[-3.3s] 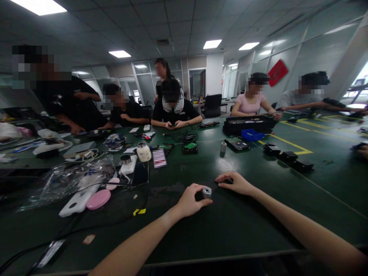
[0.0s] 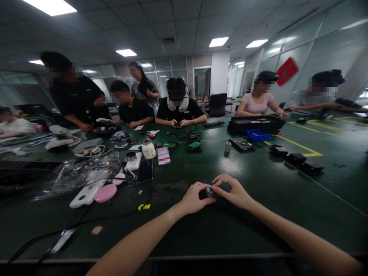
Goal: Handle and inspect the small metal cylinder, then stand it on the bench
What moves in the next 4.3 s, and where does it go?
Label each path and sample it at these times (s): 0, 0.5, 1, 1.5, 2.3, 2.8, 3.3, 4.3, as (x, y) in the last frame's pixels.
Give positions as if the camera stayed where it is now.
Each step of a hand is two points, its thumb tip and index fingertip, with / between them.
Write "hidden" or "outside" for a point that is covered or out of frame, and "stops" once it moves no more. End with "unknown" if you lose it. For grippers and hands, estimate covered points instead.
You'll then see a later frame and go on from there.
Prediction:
right hand: (214, 189)/(213, 187) (213, 183)/(211, 183) (221, 182)/(218, 178) (213, 185)/(213, 185) (212, 191)/(208, 185) (215, 179)/(216, 178) (222, 182)/(221, 180) (213, 188)/(213, 185)

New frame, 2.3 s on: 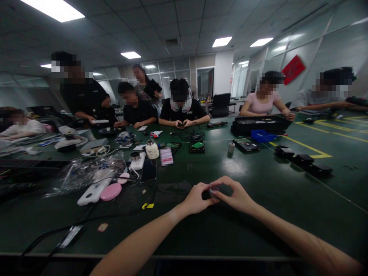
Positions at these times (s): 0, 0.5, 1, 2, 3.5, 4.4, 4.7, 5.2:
right hand: (216, 192)/(212, 185) (219, 180)/(219, 179) (225, 183)/(225, 181) (216, 188)/(216, 186) (213, 189)/(211, 188) (214, 188)/(214, 188) (213, 192)/(209, 189) (223, 179)/(221, 176)

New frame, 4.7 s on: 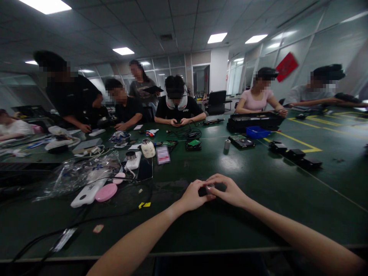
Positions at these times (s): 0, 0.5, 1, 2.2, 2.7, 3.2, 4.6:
right hand: (209, 189)/(205, 185) (219, 175)/(217, 173) (217, 177)/(215, 175) (212, 189)/(205, 183) (211, 185)/(210, 184) (222, 180)/(220, 177) (215, 183)/(212, 181)

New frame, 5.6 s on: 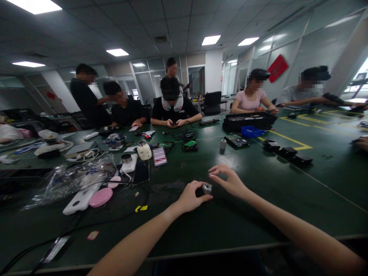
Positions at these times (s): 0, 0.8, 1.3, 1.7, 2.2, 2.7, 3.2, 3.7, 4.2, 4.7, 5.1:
right hand: (212, 177)/(212, 177) (212, 178)/(209, 177) (209, 185)/(210, 186) (207, 192)/(201, 184) (213, 176)/(210, 175) (217, 176)/(216, 175) (209, 184)/(206, 183) (207, 186)/(206, 186) (207, 190)/(201, 184) (216, 175)/(211, 172) (217, 179)/(214, 176)

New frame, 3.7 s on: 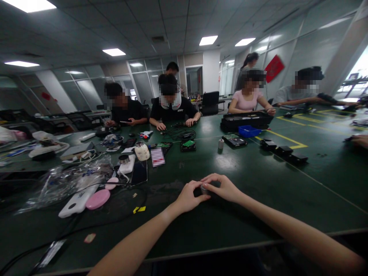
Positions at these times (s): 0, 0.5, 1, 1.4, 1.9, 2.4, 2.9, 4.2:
right hand: (205, 186)/(204, 186) (205, 190)/(198, 184) (214, 175)/(209, 172) (215, 179)/(212, 176) (203, 184)/(200, 184) (204, 184)/(203, 187) (204, 186)/(200, 184) (205, 186)/(201, 183)

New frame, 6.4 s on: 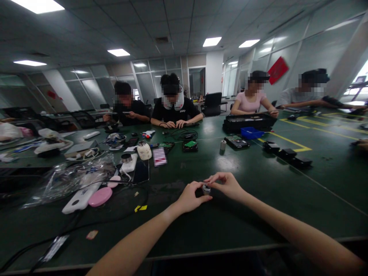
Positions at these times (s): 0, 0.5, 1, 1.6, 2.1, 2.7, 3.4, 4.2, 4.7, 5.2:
right hand: (210, 184)/(210, 184) (206, 186)/(206, 184) (207, 192)/(201, 183) (212, 183)/(208, 173) (214, 173)/(213, 170) (218, 177)/(217, 176) (210, 183)/(206, 174) (218, 180)/(216, 177) (212, 181)/(210, 180) (206, 188)/(204, 187)

